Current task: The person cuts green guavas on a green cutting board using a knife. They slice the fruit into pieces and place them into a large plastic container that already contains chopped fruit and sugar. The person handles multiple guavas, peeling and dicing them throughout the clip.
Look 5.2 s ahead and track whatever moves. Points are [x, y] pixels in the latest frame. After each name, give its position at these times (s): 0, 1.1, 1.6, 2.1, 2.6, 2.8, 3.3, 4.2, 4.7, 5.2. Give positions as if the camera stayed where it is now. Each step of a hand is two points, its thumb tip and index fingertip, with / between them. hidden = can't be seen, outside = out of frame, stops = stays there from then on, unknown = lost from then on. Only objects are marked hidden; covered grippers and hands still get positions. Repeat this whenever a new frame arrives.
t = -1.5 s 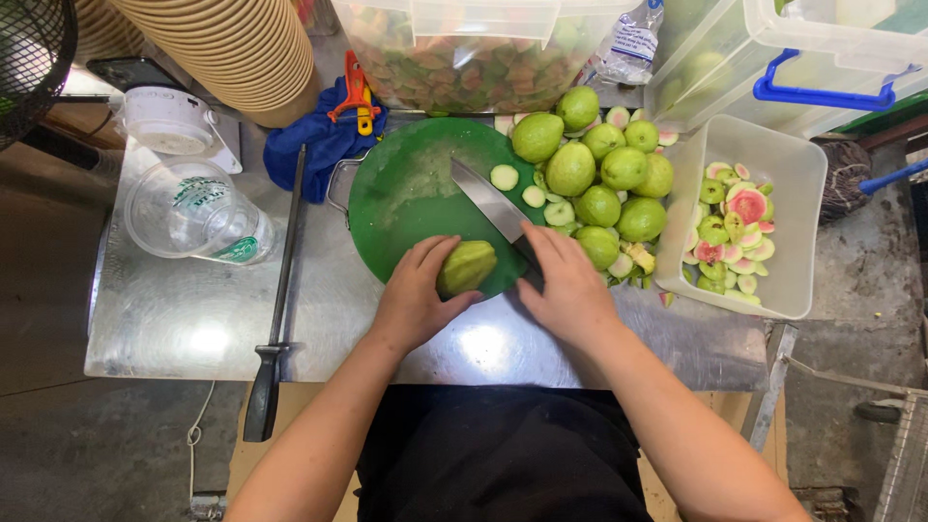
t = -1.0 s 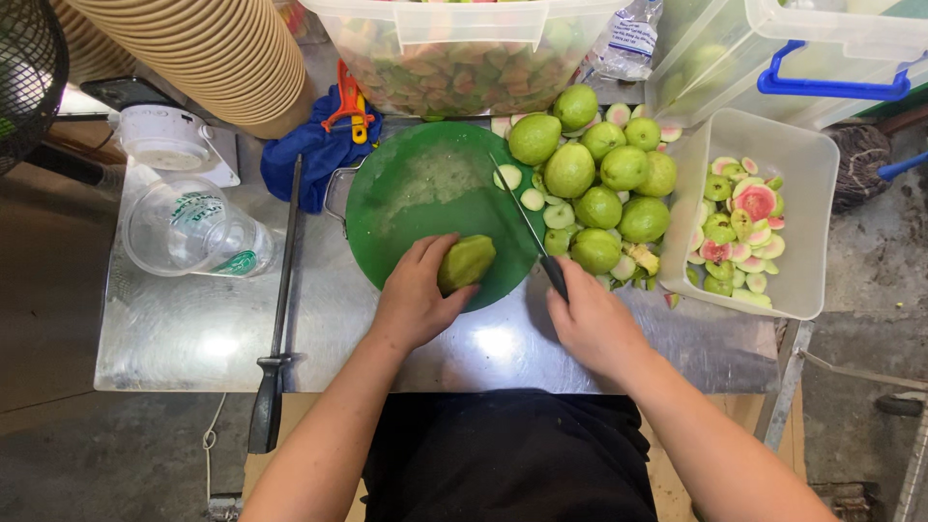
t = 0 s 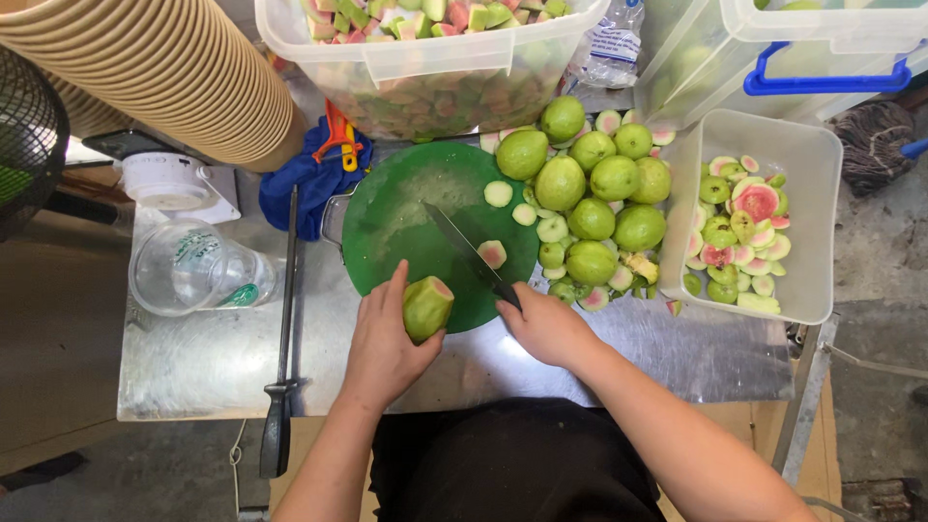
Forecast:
kitchen knife with black handle: [481, 265] [467, 282] [496, 254] [506, 296] [524, 258] [493, 262] [477, 268] [487, 275] [465, 264] [458, 256]
green guava with pink flesh: [426, 307] [435, 279] [434, 276] [415, 267] [413, 234] [425, 240] [431, 249] [439, 264] [438, 262] [425, 254]
left hand: [440, 332]/[408, 269] [446, 307]/[415, 253] [446, 307]/[407, 249] [406, 250]/[394, 244] [411, 238]/[391, 217] [428, 263]/[404, 223] [435, 275]/[413, 235] [498, 222]/[494, 191] [485, 203]/[486, 177] [439, 274]/[416, 231]
right hand: [500, 305]/[512, 304] [499, 327]/[515, 320] [520, 306]/[525, 298] [533, 335]/[534, 321] [542, 309]/[549, 283] [523, 313]/[530, 289] [516, 318]/[531, 300] [501, 305]/[521, 294] [473, 283]/[491, 276] [482, 295]/[500, 284]

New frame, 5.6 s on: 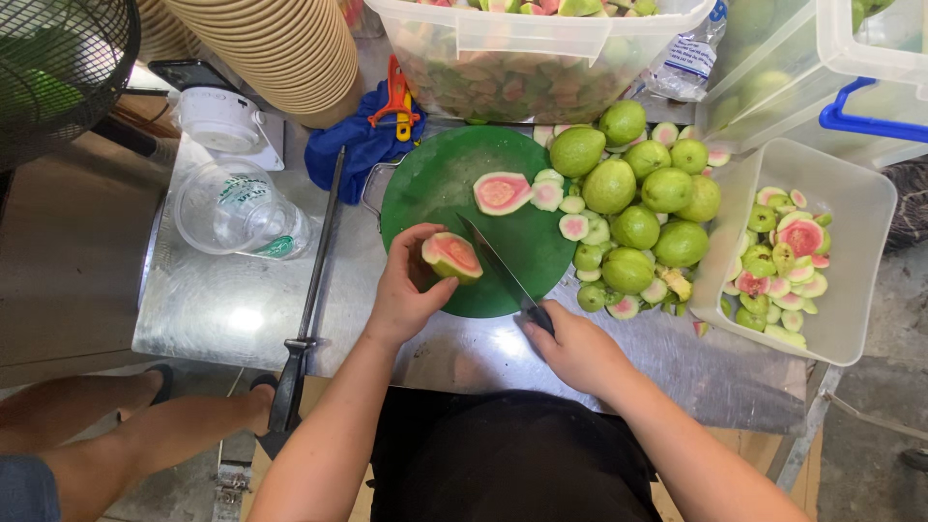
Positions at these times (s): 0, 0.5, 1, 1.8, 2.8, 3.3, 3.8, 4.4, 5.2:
kitchen knife with black handle: [510, 278] [507, 285] [519, 275] [488, 283] [478, 264] [535, 303] [559, 305] [537, 299] [507, 271]
green guava with pink flesh: [451, 257] [449, 251] [444, 244] [448, 243] [432, 249] [420, 221] [413, 213] stops
green-skinned guava side piece: hidden hidden hidden hidden [465, 215] [465, 215] [475, 218] [499, 266] [494, 268]
left hand: [455, 283]/[436, 230] [452, 261]/[430, 219] [453, 257]/[425, 224] [454, 263]/[430, 228] [442, 262]/[418, 220] [416, 218]/[409, 181] [478, 242]/[480, 212] [488, 286]/[481, 267] [483, 287]/[481, 268]
right hand: [525, 327]/[533, 307] [518, 329]/[525, 314] [529, 323]/[538, 293] [507, 335]/[514, 307] [492, 309]/[505, 295] [549, 358]/[552, 340] [573, 359]/[579, 339] [556, 342]/[570, 324] [523, 310]/[540, 302]

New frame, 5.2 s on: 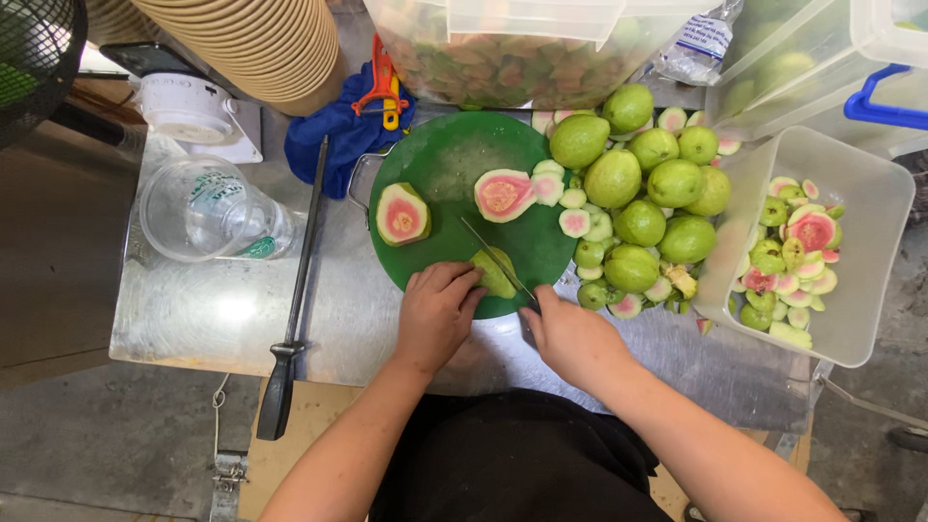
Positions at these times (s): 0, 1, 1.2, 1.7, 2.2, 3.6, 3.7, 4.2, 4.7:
kitchen knife with black handle: [508, 271] [563, 285] [555, 311] [524, 304] [516, 302] [562, 310] [567, 310] [572, 307] [581, 314]
left hand: [483, 291]/[480, 271] [475, 295]/[497, 254] [487, 299]/[480, 261] [483, 299]/[470, 277] [474, 302]/[468, 281] [509, 316]/[502, 303] [499, 307]/[496, 298] [528, 237]/[535, 229] unknown
right hand: [526, 314]/[543, 303] [578, 345]/[592, 323] [569, 356]/[583, 337] [547, 352]/[564, 342] [538, 347]/[554, 332] [570, 356]/[571, 345] [573, 356]/[574, 344] [575, 360]/[575, 348] [578, 358]/[580, 355]

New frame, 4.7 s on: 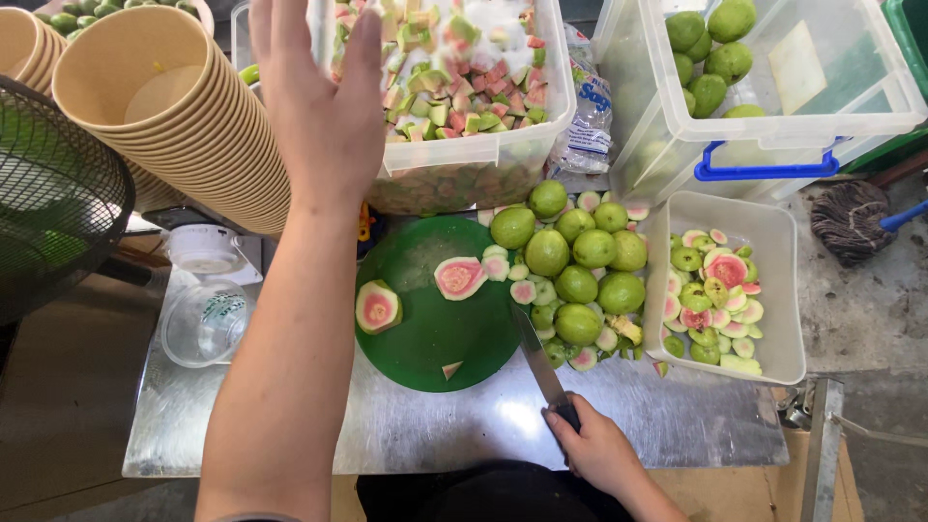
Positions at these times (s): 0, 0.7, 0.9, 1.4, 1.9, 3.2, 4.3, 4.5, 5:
kitchen knife with black handle: [544, 373] [545, 367] [545, 364] [547, 370] [502, 356] [436, 326] [448, 354] [448, 354] [434, 344]
green guava with pink flesh: [377, 307] [377, 307] [377, 307] [377, 307] [389, 302] [423, 332] stops
small triangular guava chunk: [451, 370] [463, 321] [469, 297] hidden hidden hidden hidden hidden hidden
right hand: [546, 414]/[550, 413] [548, 410]/[553, 418] [549, 408]/[556, 417] [553, 405]/[553, 404] [523, 399]/[525, 373] [453, 360]/[468, 353] [472, 398]/[487, 382] [469, 398]/[485, 385] [451, 379]/[470, 370]

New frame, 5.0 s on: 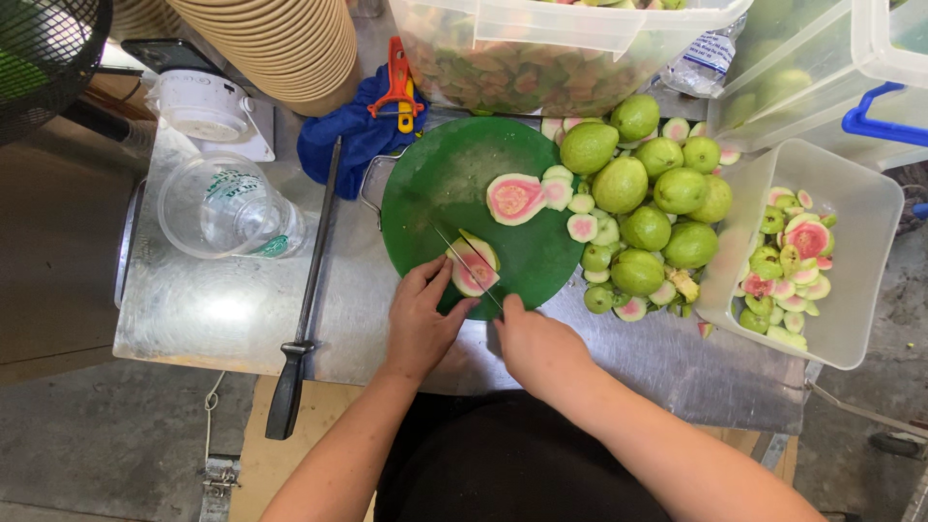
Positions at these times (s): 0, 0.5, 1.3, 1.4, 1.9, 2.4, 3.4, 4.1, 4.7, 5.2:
kitchen knife with black handle: [480, 286] [492, 300] [509, 285] [512, 279] [504, 284] [495, 283] [492, 263] [497, 223] [469, 227] [471, 233]
left hand: [474, 302]/[449, 260] [472, 303]/[448, 264] [470, 302]/[450, 267] [470, 302]/[451, 269] [473, 297]/[473, 276] [474, 294]/[474, 275] [456, 302]/[463, 255] [474, 309]/[468, 247] [485, 303]/[450, 238] [470, 303]/[453, 258]
right hand: [496, 327]/[516, 319] [522, 351]/[536, 339] [528, 339]/[541, 319] [534, 331]/[547, 313] [525, 334]/[545, 326] [515, 325]/[536, 320] [510, 307]/[524, 300] [502, 283]/[510, 258] [501, 278]/[489, 244] [499, 294]/[493, 255]

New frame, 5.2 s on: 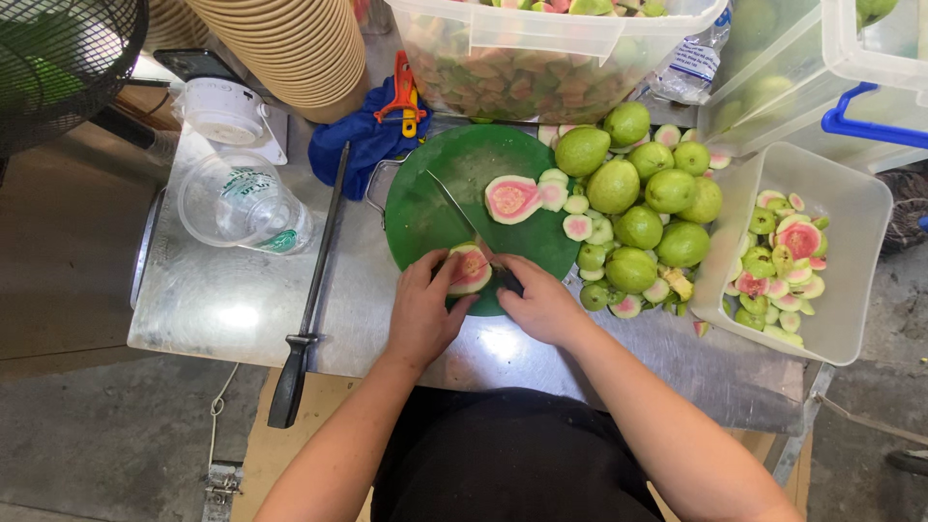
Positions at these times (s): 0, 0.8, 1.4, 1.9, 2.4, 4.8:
kitchen knife with black handle: [474, 233] [499, 282] [491, 272] [497, 294] [480, 269] [588, 289]
right hand: [501, 292]/[495, 255] [515, 326]/[534, 323] [512, 317]/[531, 312] [519, 337]/[537, 330] [499, 310]/[518, 305] [580, 324]/[578, 323]

